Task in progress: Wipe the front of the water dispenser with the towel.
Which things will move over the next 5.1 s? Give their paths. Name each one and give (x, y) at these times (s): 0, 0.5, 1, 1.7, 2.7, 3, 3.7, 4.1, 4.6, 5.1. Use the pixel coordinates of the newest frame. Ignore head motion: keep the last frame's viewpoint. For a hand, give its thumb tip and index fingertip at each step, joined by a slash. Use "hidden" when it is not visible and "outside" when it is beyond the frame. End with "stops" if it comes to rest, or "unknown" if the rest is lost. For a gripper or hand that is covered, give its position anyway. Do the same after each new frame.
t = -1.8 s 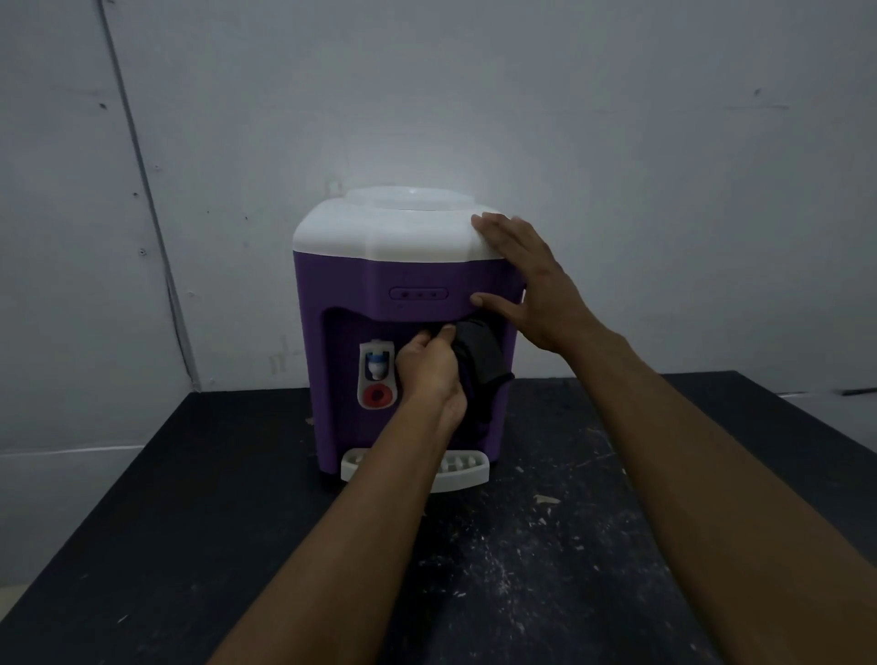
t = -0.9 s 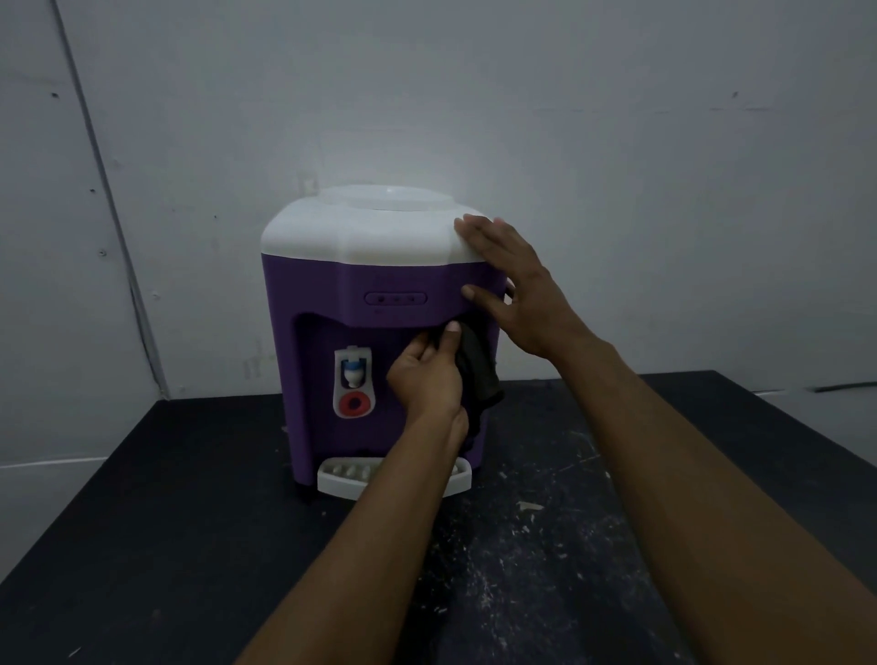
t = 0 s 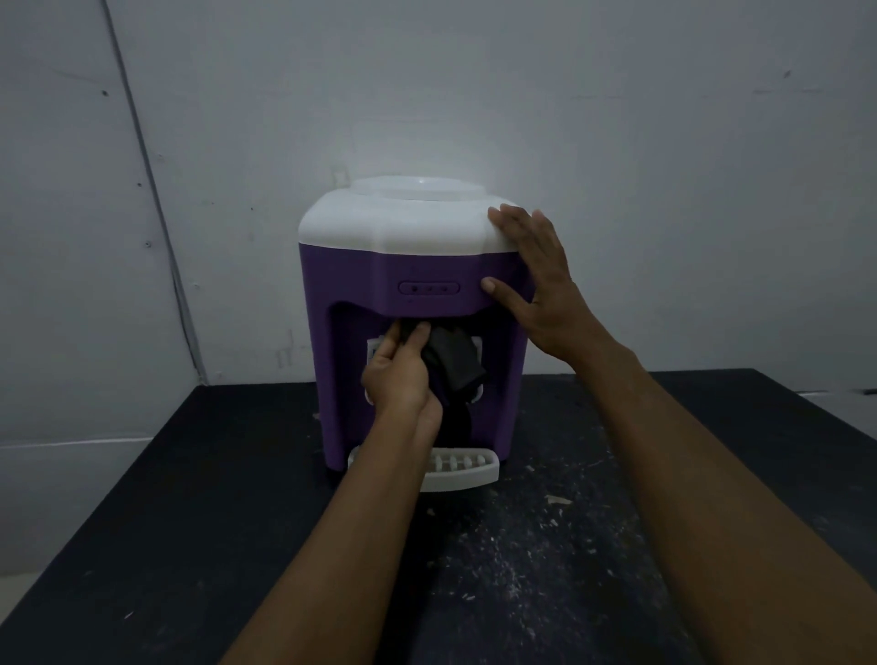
dark cloth towel: (452, 367) (444, 374) (411, 379) (414, 364) (409, 395) (411, 391) (358, 404) (404, 412) (405, 403) (429, 431)
left hand: (428, 325)/(412, 314) (432, 382)/(419, 323) (441, 403)/(426, 350) (478, 362)/(430, 319) (466, 422)/(431, 369) (442, 426)/(418, 366) (430, 429)/(386, 400) (489, 448)/(435, 374) (393, 436)/(430, 400) (424, 411)/(432, 378)
right hand: (488, 280)/(503, 216) (476, 283)/(502, 217) (469, 282)/(503, 220) (469, 282)/(504, 220) (468, 281)/(503, 220) (469, 282)/(504, 221) (465, 282)/(502, 220) (466, 280)/(503, 222) (464, 281)/(504, 221) (415, 465)/(439, 401)

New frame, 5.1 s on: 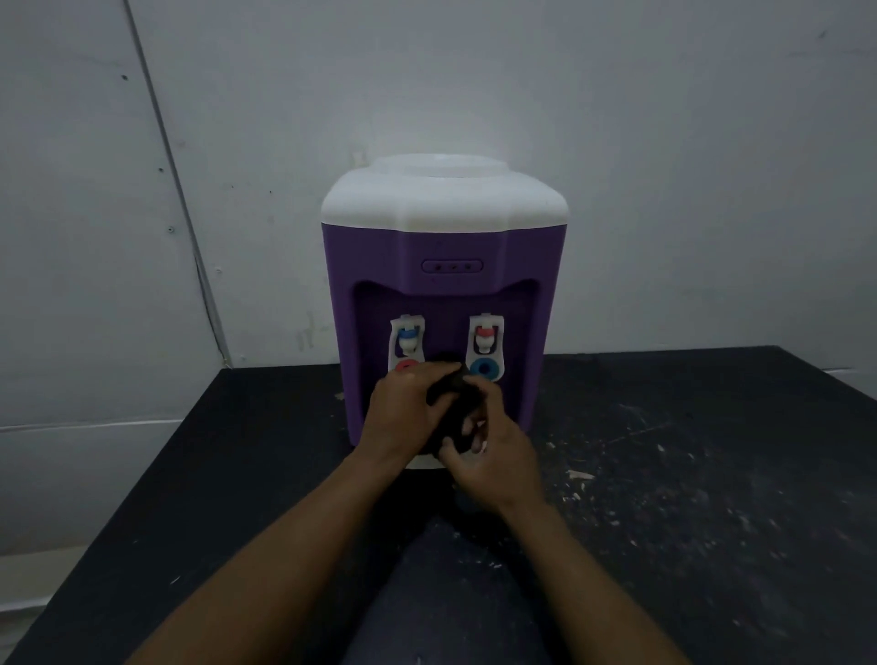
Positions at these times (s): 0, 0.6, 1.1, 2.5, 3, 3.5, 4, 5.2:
dark cloth towel: (454, 407) (472, 407) (509, 345) (432, 400) (448, 360) (446, 370) (473, 401) (461, 402)
left hand: (448, 388)/(456, 356) (477, 283)/(463, 215) (477, 282)/(464, 204) (448, 282)/(410, 187) (426, 285)/(367, 194) stops
right hand: (441, 440)/(463, 378) (514, 407)/(525, 396) (504, 339)/(517, 309) (435, 407)/(450, 378) (443, 395)/(434, 339) (439, 407)/(431, 350) (457, 442)/(432, 382) (459, 421)/(435, 385)

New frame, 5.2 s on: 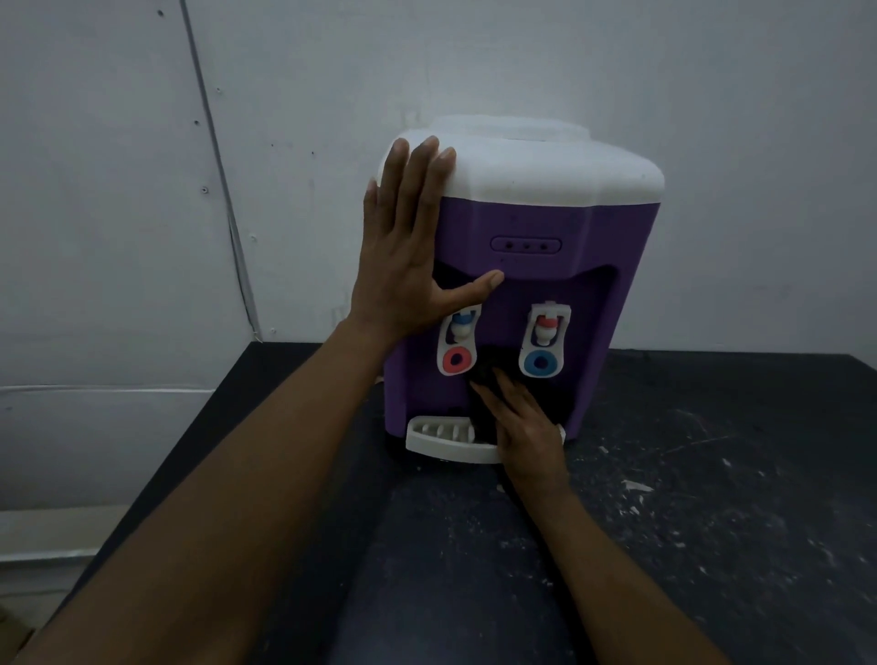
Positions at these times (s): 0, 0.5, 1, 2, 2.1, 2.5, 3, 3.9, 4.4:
dark cloth towel: (510, 398) (487, 398) (459, 396) (472, 408) (477, 405) (525, 374) (491, 399) (468, 364) (454, 378)
left hand: (499, 264)/(431, 160) (474, 438)/(374, 345) (452, 435)/(398, 357) (474, 451)/(395, 361) (473, 450)/(396, 359) (475, 448)/(384, 360) (417, 379)/(404, 337) (441, 291)/(433, 285) (459, 289)/(454, 297)
right hand: (505, 417)/(482, 377) (501, 415)/(484, 380) (438, 427)/(418, 407) (475, 417)/(451, 393) (479, 414)/(461, 385) (555, 355)/(556, 324) (523, 328)/(507, 311) (511, 321)/(518, 313) (493, 305)/(476, 309)

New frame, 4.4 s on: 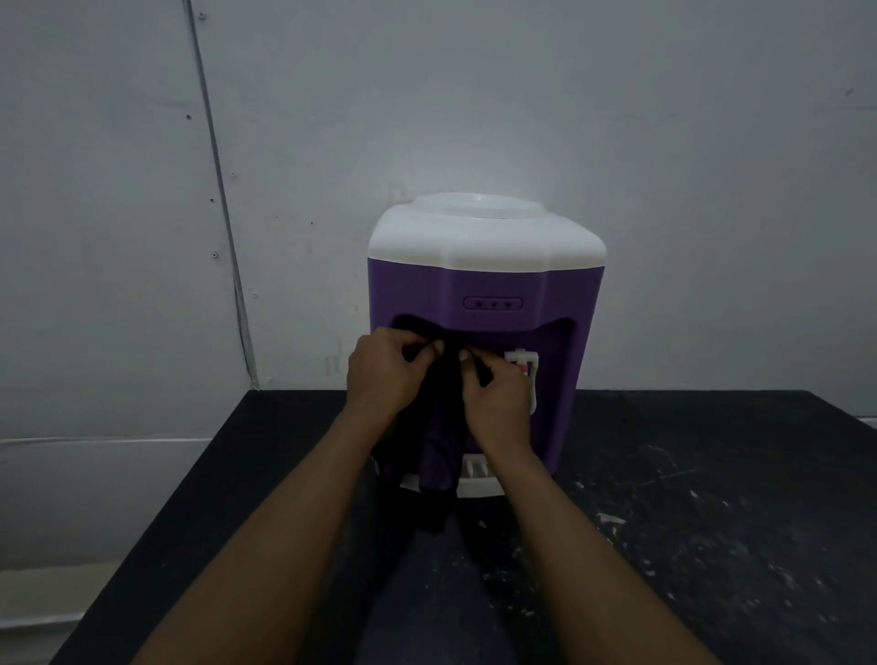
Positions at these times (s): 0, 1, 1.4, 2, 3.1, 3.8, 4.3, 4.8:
dark cloth towel: (436, 418) (418, 413) (418, 417) (420, 422) (422, 451) (421, 458) (409, 451) (418, 456)
left hand: (438, 339)/(434, 346) (404, 323)/(373, 308) (403, 326)/(373, 322) (399, 328)/(370, 325) (398, 329)/(359, 312) (404, 328)/(359, 314) (395, 329)/(356, 313) (395, 329)/(355, 311)
right hand: (468, 352)/(454, 355) (454, 339)/(458, 338) (453, 337)/(459, 342) (462, 346)/(456, 356) (457, 387)/(460, 376) (453, 395)/(451, 387) (423, 389)/(429, 401) (439, 383)/(452, 385)

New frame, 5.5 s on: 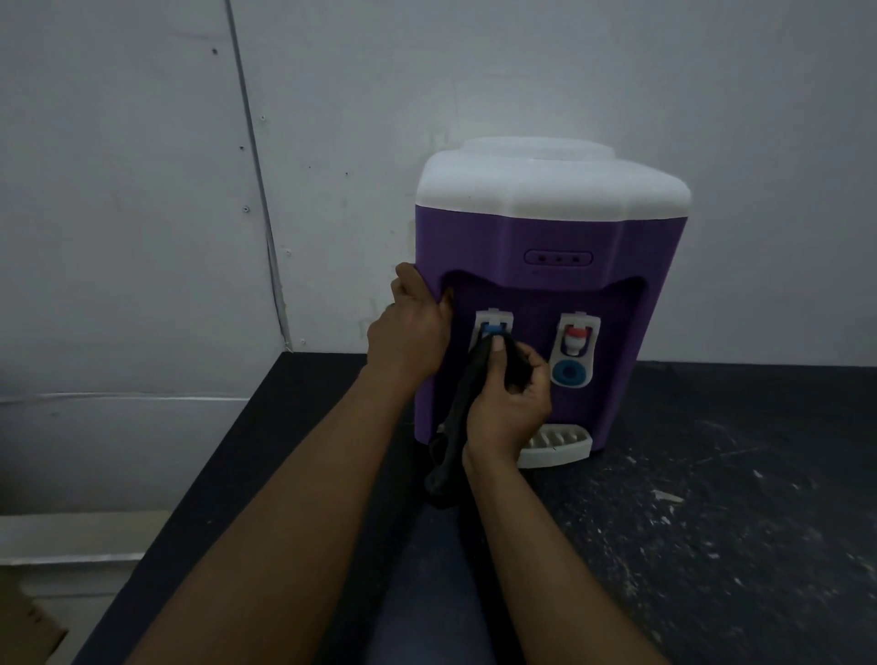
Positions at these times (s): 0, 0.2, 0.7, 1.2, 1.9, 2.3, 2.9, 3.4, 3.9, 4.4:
right hand: (501, 344)/(510, 348) (482, 321)/(495, 319) (476, 346)/(476, 342) (516, 353)/(526, 343) (497, 342)/(506, 331) (481, 347)/(504, 336) (502, 350)/(508, 352) (500, 358)/(498, 361) (494, 361)/(495, 377) (484, 355)/(492, 364)

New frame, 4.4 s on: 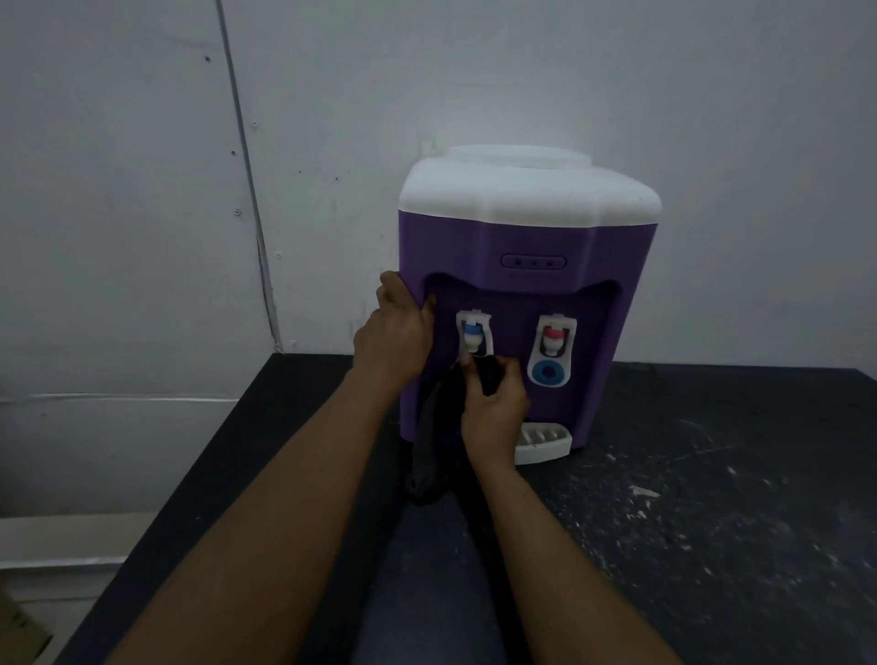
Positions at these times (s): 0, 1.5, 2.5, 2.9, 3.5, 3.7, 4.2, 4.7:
dark cloth towel: (441, 425) (571, 359) (573, 382) (567, 387) (568, 391) (568, 393) (576, 390) (558, 392)
left hand: (425, 297)/(384, 280) (573, 319)/(534, 299) (574, 309)/(559, 311) (552, 304)/(546, 313) (552, 306)/(554, 316) (568, 304)/(553, 312) (576, 310)/(567, 312) (549, 324)/(546, 311)
right hand: (467, 355)/(475, 364) (620, 220)/(623, 172) (616, 225)/(614, 186) (613, 226)/(614, 183) (602, 235)/(622, 189) (599, 236)/(623, 188) (599, 237)/(624, 189) (595, 259)/(626, 189)

